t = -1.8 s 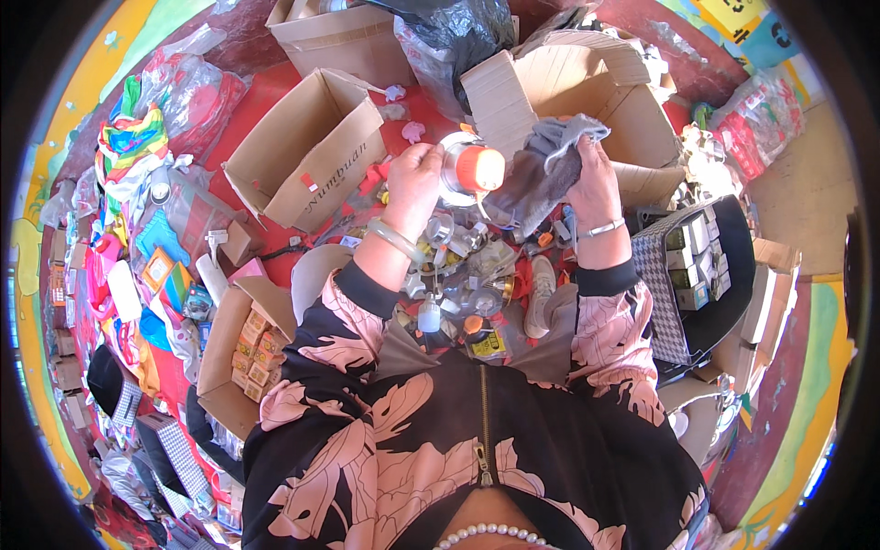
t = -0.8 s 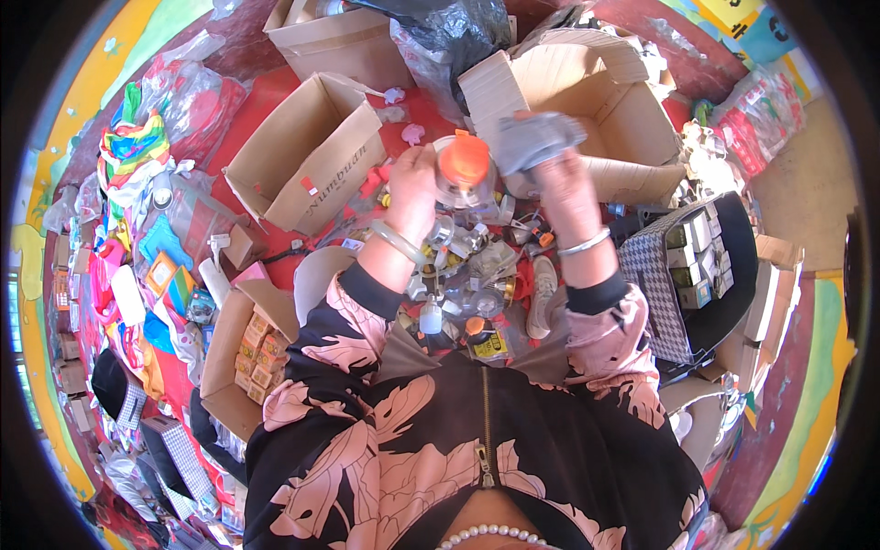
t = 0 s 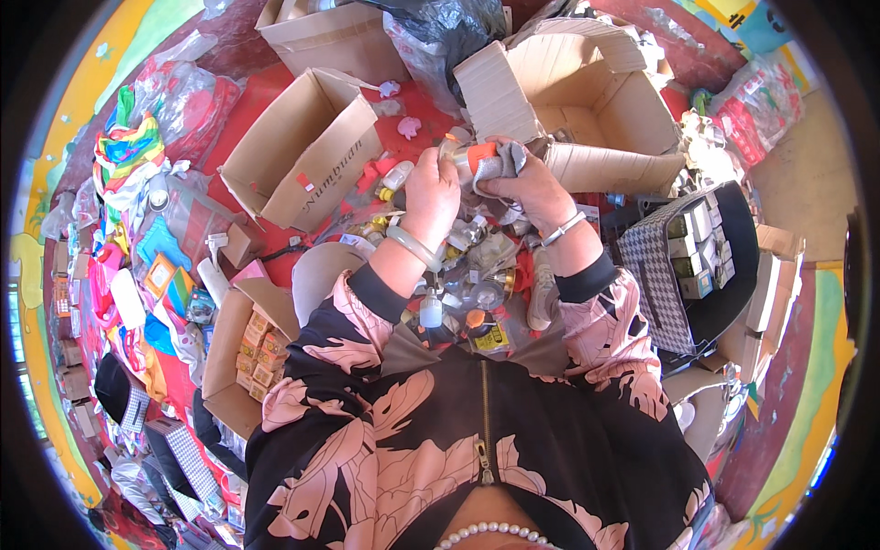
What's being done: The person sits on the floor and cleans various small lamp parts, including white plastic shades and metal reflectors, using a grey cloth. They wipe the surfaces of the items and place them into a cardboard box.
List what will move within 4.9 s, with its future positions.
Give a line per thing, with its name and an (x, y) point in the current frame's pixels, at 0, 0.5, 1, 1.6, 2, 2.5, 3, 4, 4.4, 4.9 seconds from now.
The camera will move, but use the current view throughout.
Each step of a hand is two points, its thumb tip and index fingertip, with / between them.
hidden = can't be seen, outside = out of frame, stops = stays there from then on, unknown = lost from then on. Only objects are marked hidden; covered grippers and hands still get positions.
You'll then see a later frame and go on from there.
grey cleaning cloth: (503, 164) (529, 168) (499, 148) (470, 170) (538, 161) (531, 148) (538, 155) (551, 137) (557, 140) (548, 155)
downlight with orange back: (470, 162) (459, 159) (468, 142) (441, 135) (434, 128) (464, 141) (487, 189) (487, 165) (456, 144) (477, 164)
left hand: (445, 157)/(447, 158) (428, 155)/(443, 151) (453, 155)/(468, 138) (424, 149)/(442, 136) (406, 130)/(425, 115) (421, 133)/(436, 114) (462, 157)/(475, 149) (440, 126)/(470, 129) (422, 129)/(445, 124) (450, 131)/(469, 130)
right hand: (484, 187)/(483, 144) (546, 140)/(541, 126) (481, 157)/(494, 128) (469, 180)/(471, 134) (595, 115)/(569, 106) (499, 155)/(521, 131) (522, 166)/(528, 136) (543, 141)/(546, 115) (563, 143)/(560, 122) (518, 163)/(530, 135)

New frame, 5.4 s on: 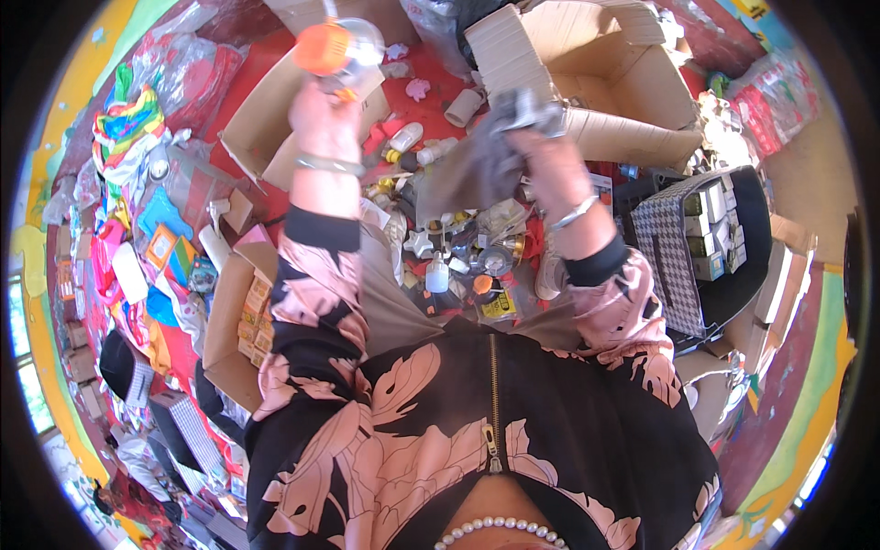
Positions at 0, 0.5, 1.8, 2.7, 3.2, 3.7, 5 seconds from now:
grey cleaning cloth: (491, 154) (611, 152) (604, 148) (531, 85) (511, 92) (551, 82) (524, 85)
downlight with orange back: (337, 52) (268, 135) hidden hidden hidden hidden hidden
silver and white downlight with orange clips: (447, 184) (447, 184) (454, 149) (522, 136) (507, 120) (500, 107) (451, 67)
left hand: (310, 68)/(323, 52) (260, 141)/(259, 142) (433, 148)/(446, 144) (485, 121)/(511, 114) (471, 107)/(495, 103) (467, 102)/(492, 93) (446, 85)/(446, 79)
right hand: (509, 133)/(509, 111) (641, 136)/(640, 122) (632, 136)/(630, 114) (538, 97)/(542, 68) (508, 100)/(517, 70) (552, 90)/(568, 66) (559, 86)/(548, 67)

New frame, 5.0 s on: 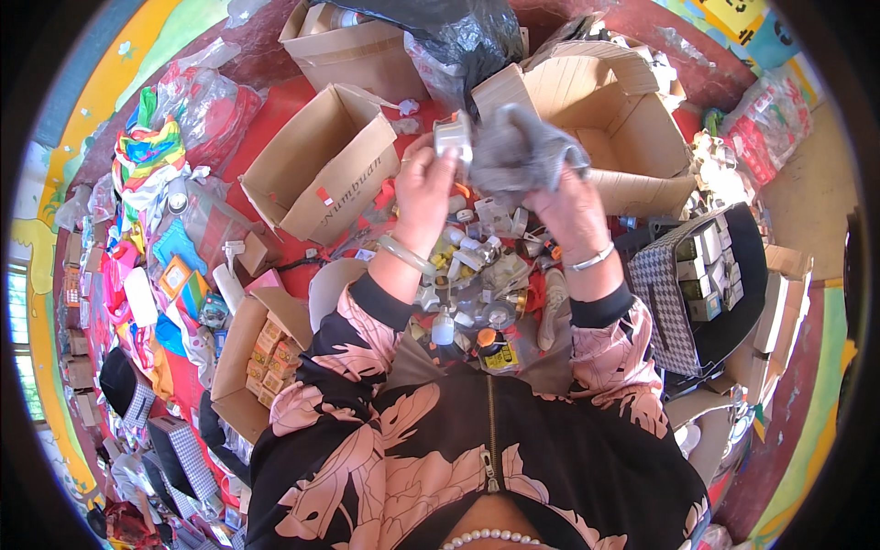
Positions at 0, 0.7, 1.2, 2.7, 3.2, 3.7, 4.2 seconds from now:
grey cleaning cloth: (520, 154) (549, 165) (534, 182) (542, 157) (546, 186) (523, 187) (556, 172)
silver and white downlight with orange clips: (455, 143) (502, 185) (489, 170) (471, 161) (504, 180) (457, 151) (483, 187)
left hand: (452, 154)/(452, 147) (503, 218)/(495, 217) (492, 196)/(482, 194) (480, 189)/(470, 190) (503, 214)/(491, 189) (452, 166)/(443, 146) (482, 193)/(471, 167)
right hand: (551, 154)/(542, 135) (536, 164)/(529, 153) (516, 185)/(511, 175) (594, 168)/(549, 137) (547, 170)/(553, 157) (549, 170)/(545, 160) (590, 153)/(580, 136)

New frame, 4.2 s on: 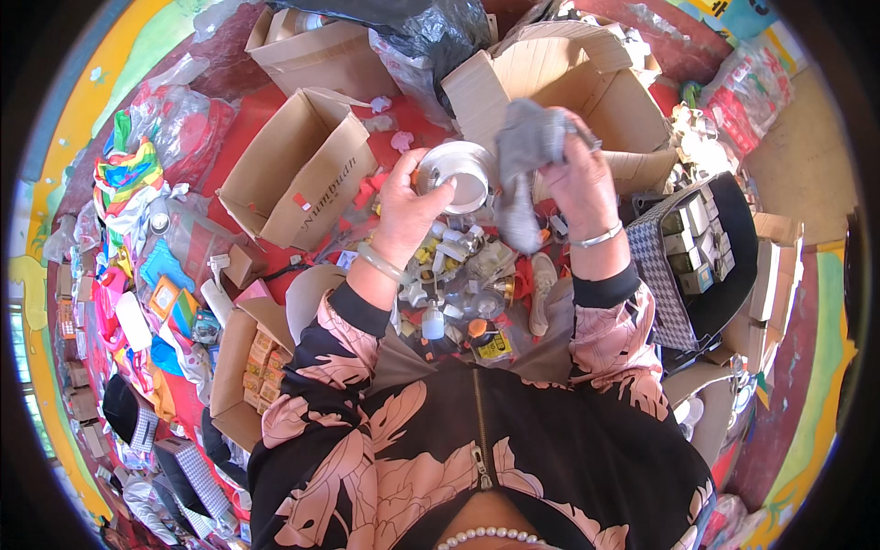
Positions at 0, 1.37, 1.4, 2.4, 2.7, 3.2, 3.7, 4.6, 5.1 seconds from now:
grey cleaning cloth: (529, 155) (480, 206) (478, 203) (494, 161) (456, 172) (500, 158) (511, 210) (483, 161) (456, 217)
silver and white downlight with orange clips: (457, 177) (464, 190) (462, 187) (391, 138) (413, 141) (457, 160) (474, 197) (418, 147) (417, 142)
left hand: (455, 184)/(443, 158) (463, 208)/(457, 182) (464, 206)/(457, 180) (373, 133)/(373, 119) (399, 135)/(395, 123) (457, 158)/(446, 149) (480, 201)/(471, 179) (396, 138)/(408, 128) (403, 137)/(399, 129)
right hand: (563, 132)/(551, 117) (490, 180)/(482, 176) (489, 177)/(481, 173) (513, 142)/(507, 136) (453, 163)/(456, 153) (495, 150)/(498, 141) (498, 176)/(499, 173) (481, 158)/(485, 144) (452, 181)/(447, 171)

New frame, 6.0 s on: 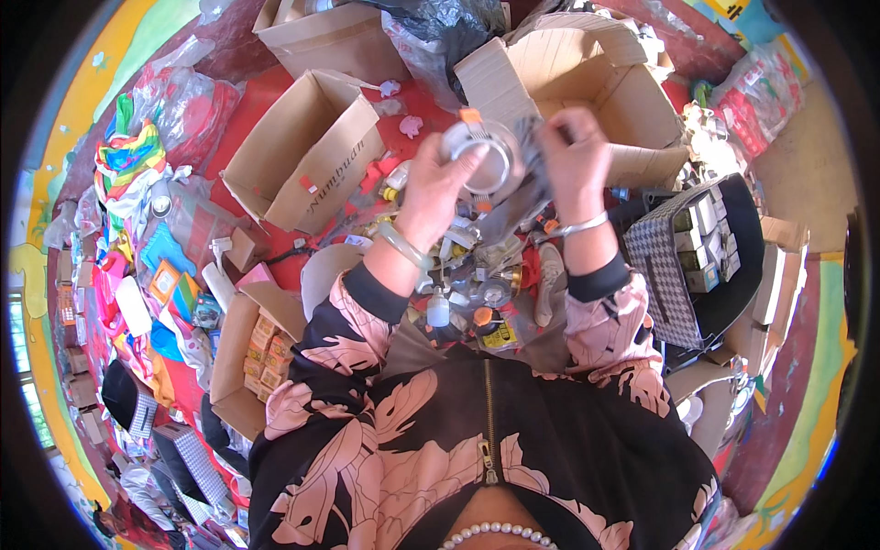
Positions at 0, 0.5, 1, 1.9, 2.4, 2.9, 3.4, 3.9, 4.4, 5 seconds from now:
grey cleaning cloth: (523, 186) (517, 184) (488, 184) (449, 160) (501, 170) (492, 173) (486, 192) (486, 191) (473, 208) (579, 143)
silver and white downlight with orange clips: (481, 161) (421, 117) (451, 125) (435, 128) (433, 114) (453, 115) (463, 126) (453, 130) (463, 133) (417, 121)
left hand: (474, 141)/(467, 134) (399, 115)/(411, 105) (459, 136)/(446, 111) (436, 135)/(434, 118) (413, 114)/(428, 103) (455, 133)/(442, 106) (466, 143)/(457, 119) (454, 148)/(449, 123) (462, 145)/(463, 127) (410, 126)/(412, 108)
right hand: (540, 130)/(548, 126) (521, 141)/(518, 136) (492, 140)/(502, 140) (463, 171)/(458, 151) (531, 133)/(521, 122) (500, 132)/(503, 125) (503, 135)/(492, 127) (488, 147)/(481, 134) (459, 168)/(462, 157) (625, 118)/(600, 103)

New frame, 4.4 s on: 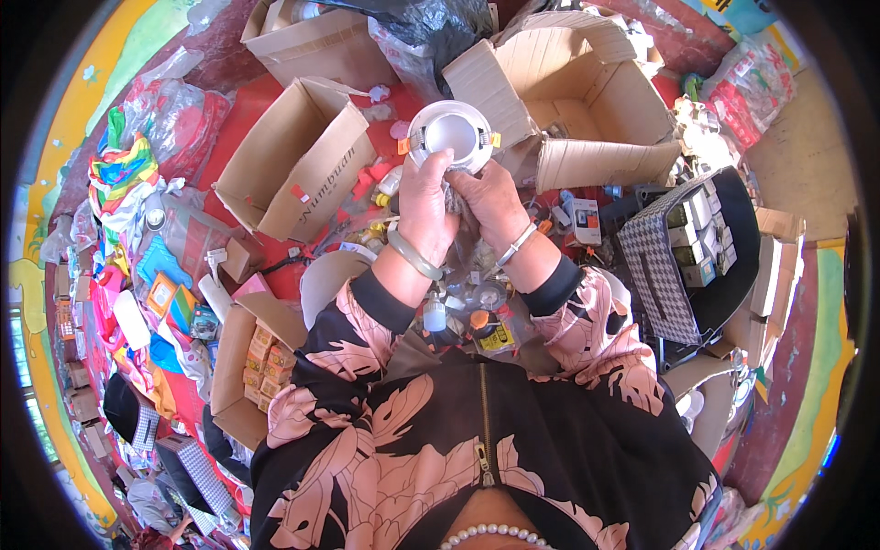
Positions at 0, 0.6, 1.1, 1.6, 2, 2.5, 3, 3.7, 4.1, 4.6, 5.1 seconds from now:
grey cleaning cloth: (463, 213) (567, 144) (551, 175) (500, 176) (520, 165) (523, 166) (526, 163) (494, 186) (501, 181) (499, 195) (558, 161)
silver and white downlight with orange clips: (450, 139) (403, 129) (432, 144) (451, 198) (460, 170) (460, 175) (474, 208) (471, 224) (469, 222) (459, 213) (462, 203)
left hand: (448, 151)/(449, 133) (396, 134)/(397, 115) (442, 172)/(423, 133) (456, 194)/(450, 148) (463, 187)/(442, 160) (466, 180)/(451, 163) (470, 216)/(462, 183) (481, 225)/(470, 197) (473, 220)/(464, 190) (468, 219)/(465, 186) (454, 203)/(454, 176)
right hand: (448, 174)/(450, 162) (613, 117)/(587, 102) (577, 140)/(553, 131) (507, 178)/(486, 160) (515, 165)/(503, 138) (499, 170)/(497, 136) (518, 171)/(496, 143) (490, 195)/(482, 176) (492, 200)/(484, 177) (493, 205)/(484, 181) (571, 140)/(550, 133)

